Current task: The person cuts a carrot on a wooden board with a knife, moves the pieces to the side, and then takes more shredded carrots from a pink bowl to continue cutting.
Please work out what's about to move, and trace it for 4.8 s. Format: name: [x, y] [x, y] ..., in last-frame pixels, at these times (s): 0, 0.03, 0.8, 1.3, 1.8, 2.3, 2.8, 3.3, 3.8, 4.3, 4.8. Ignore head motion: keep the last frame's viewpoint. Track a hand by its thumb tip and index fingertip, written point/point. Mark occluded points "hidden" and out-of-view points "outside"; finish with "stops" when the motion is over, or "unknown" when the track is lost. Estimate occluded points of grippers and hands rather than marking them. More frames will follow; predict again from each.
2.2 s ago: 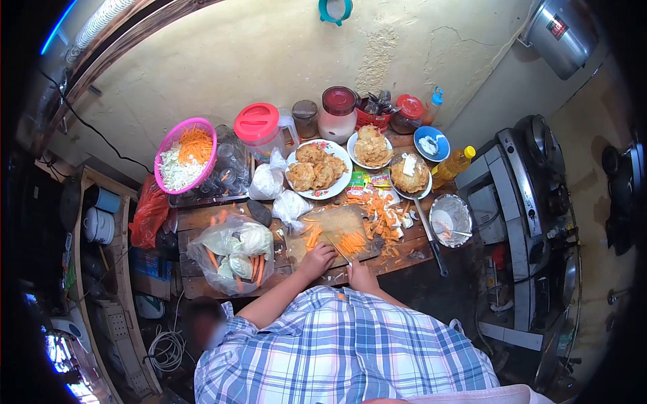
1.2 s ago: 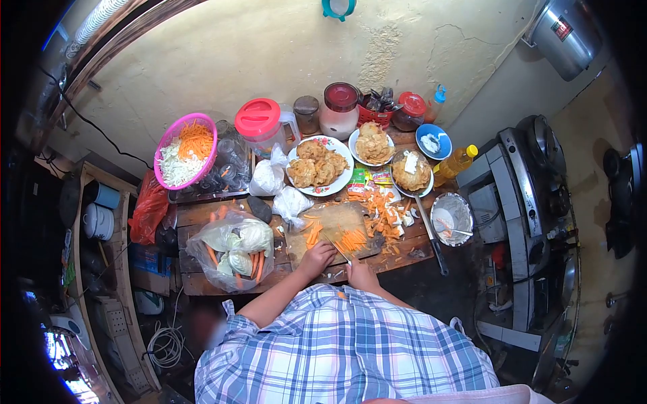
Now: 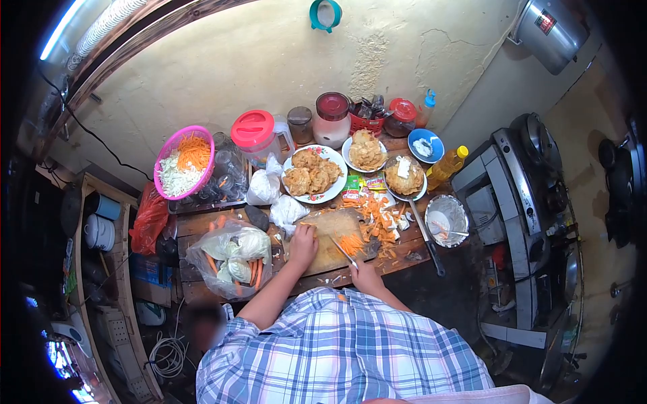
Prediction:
small kitchen knife: [345, 254] [343, 254] [343, 256] [339, 258] [339, 256] [331, 254] [334, 257] [343, 254] [343, 258] stops
carrot slice: hidden hidden hidden hidden hidden hidden hidden hidden [315, 246] [331, 255] [333, 256]
left hand: [316, 240]/[316, 231] [314, 238]/[313, 230] [333, 263]/[333, 258] [331, 265]/[333, 259] [331, 265]/[332, 258] [331, 266]/[332, 259] [330, 266]/[332, 260] [331, 265]/[335, 253] [321, 257]/[321, 251] [326, 260]/[330, 255] [329, 265]/[331, 259]

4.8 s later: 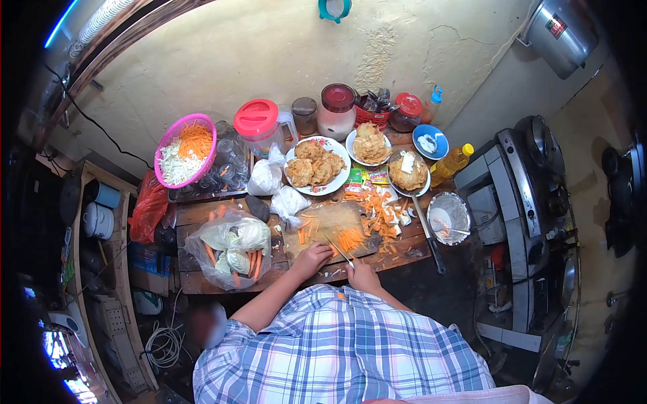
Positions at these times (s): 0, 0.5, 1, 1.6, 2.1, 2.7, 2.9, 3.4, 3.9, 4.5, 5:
small kitchen knife: [342, 254] [338, 253] [338, 254] [336, 253] [329, 249] [328, 248] [333, 253] [329, 249] [333, 252] [340, 248] [338, 254]
right hand: [348, 266]/[354, 267] [343, 268]/[350, 268] [343, 267]/[349, 267] [340, 266]/[347, 267] [337, 264]/[344, 263] [335, 264]/[343, 263] [339, 267]/[346, 266] [336, 264]/[343, 264] [339, 267]/[345, 266] [343, 258]/[350, 259] [345, 266]/[351, 267]

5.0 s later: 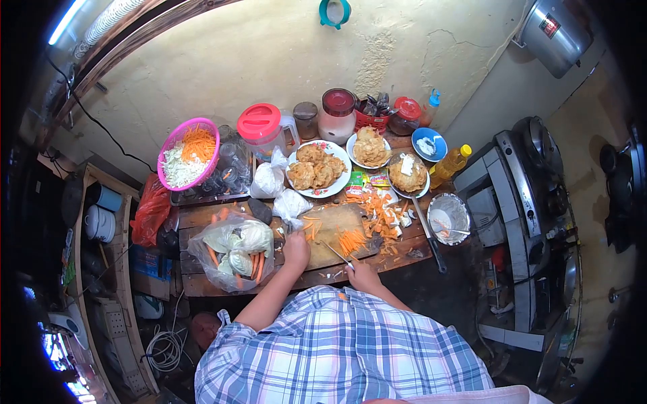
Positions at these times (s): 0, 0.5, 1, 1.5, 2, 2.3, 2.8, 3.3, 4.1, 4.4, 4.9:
carrot slice: [304, 234] [328, 241] [331, 246] [330, 246] [329, 246] [328, 246] [329, 248] [328, 247] hidden hidden hidden
carrot slice: hidden hidden hidden hidden hidden hidden hidden hidden [306, 237] [328, 246] [329, 249]
left hand: [304, 240]/[303, 237] [329, 250]/[330, 247] [331, 250]/[329, 247] [331, 251]/[329, 248] [330, 252]/[329, 249] [330, 252]/[328, 249] [330, 252]/[328, 250] [330, 252]/[329, 250] [305, 247]/[306, 244] [330, 255]/[330, 252] [327, 260]/[330, 252]

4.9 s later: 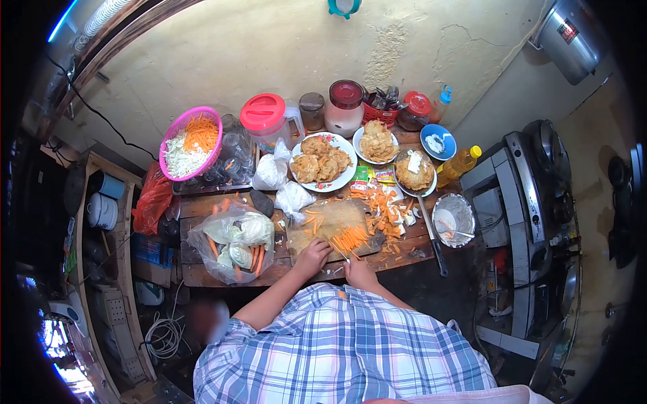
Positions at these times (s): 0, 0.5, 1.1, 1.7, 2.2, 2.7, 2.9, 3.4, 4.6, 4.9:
carrot slice: hidden hidden hidden hidden [314, 223] [326, 243] [328, 245] [327, 246] hidden hidden
carrot slice: hidden hidden hidden hidden hidden hidden hidden hidden [309, 218] [330, 244]
left hand: [327, 256]/[331, 248] [327, 256]/[331, 249] [326, 256]/[330, 248] [328, 255]/[332, 248] [314, 229]/[314, 222] [325, 253]/[327, 250] [324, 255]/[328, 251] [326, 255]/[328, 250] [311, 227]/[312, 223] [329, 253]/[331, 250]

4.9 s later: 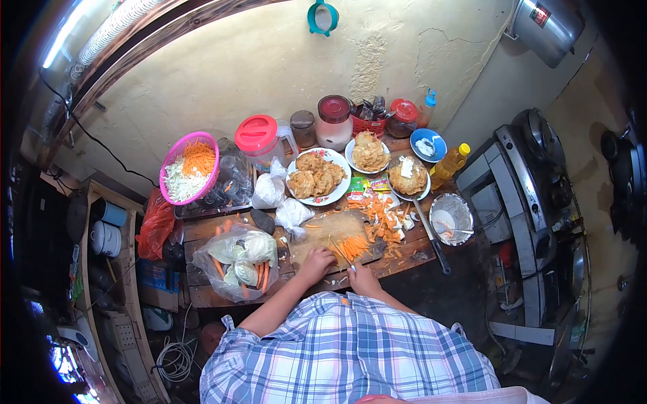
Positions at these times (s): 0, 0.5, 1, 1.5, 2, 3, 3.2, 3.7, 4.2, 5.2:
small kitchen knife: [344, 257] [340, 260] [340, 260] [341, 263] [346, 263] [342, 258] [336, 259] [333, 259] [344, 255] [357, 249]
left hand: [332, 264]/[333, 260] [331, 269]/[332, 265] [337, 266]/[335, 264] [337, 266]/[335, 264] [337, 259]/[336, 257] [324, 260]/[320, 253] [329, 260]/[325, 255] [328, 258]/[324, 256] [332, 257]/[328, 255] [350, 259]/[336, 220]
right hand: [349, 269]/[355, 270] [347, 272]/[353, 271] [348, 274]/[354, 274] [346, 276]/[353, 275] [350, 270]/[356, 269] [348, 273]/[354, 271] [344, 274]/[350, 271] [342, 274]/[347, 270] [351, 270]/[358, 268] [363, 264]/[367, 265]

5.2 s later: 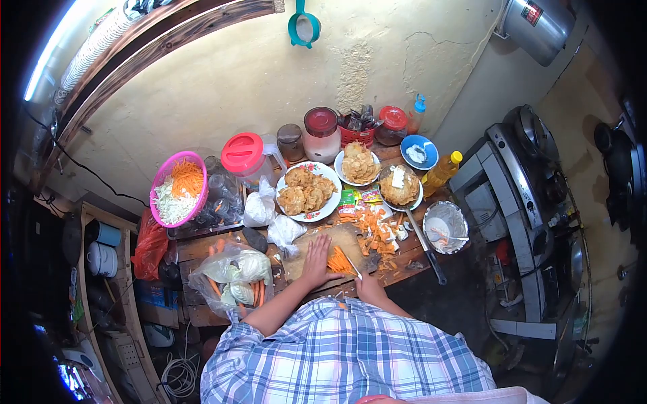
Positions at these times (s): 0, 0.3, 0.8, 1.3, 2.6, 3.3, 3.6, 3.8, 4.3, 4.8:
small kitchen knife: [351, 264] [367, 256] [357, 260] [372, 256] [361, 250] [364, 261] [345, 262] [362, 262] [358, 264] [350, 259]
bunch of julienned carrot: [340, 262] [345, 263] [341, 262] [342, 263] [174, 170] hidden hidden hidden hidden hidden
left hand: [345, 274]/[329, 236] [356, 272]/[342, 237] [346, 273]/[343, 240] [346, 267]/[340, 260] [174, 165]/[171, 158] [306, 266]/[303, 256] [334, 268]/[329, 253] [341, 271]/[344, 258] [331, 271]/[331, 266] [324, 265]/[323, 262]
right hand: [358, 278]/[363, 278] [369, 273]/[372, 274] [363, 278]/[366, 280] [373, 275]/[376, 277] [362, 265]/[365, 269] [368, 277]/[372, 278] [353, 278]/[357, 280] [365, 279]/[368, 282] [364, 281]/[367, 285] [356, 275]/[361, 277]

